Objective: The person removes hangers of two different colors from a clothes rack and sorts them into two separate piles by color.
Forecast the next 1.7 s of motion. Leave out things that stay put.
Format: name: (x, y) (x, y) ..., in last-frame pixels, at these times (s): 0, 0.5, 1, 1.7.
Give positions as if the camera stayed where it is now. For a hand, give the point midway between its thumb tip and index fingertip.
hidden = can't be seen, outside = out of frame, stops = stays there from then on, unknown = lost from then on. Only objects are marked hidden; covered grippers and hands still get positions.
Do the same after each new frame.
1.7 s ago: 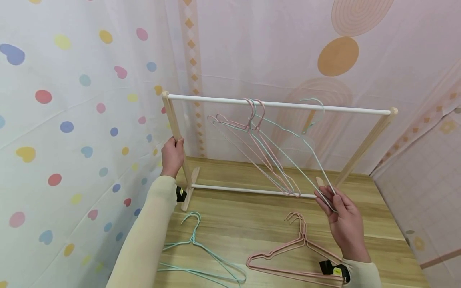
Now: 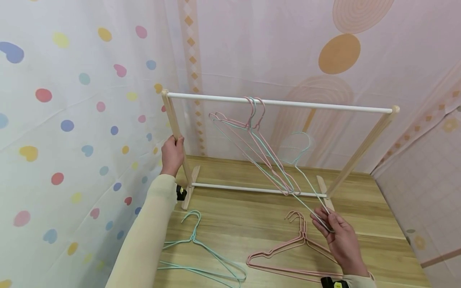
teal wire hanger: (291, 182) (277, 190) (259, 204) (233, 225)
right hand: (314, 210) (304, 216) (288, 224) (266, 237)

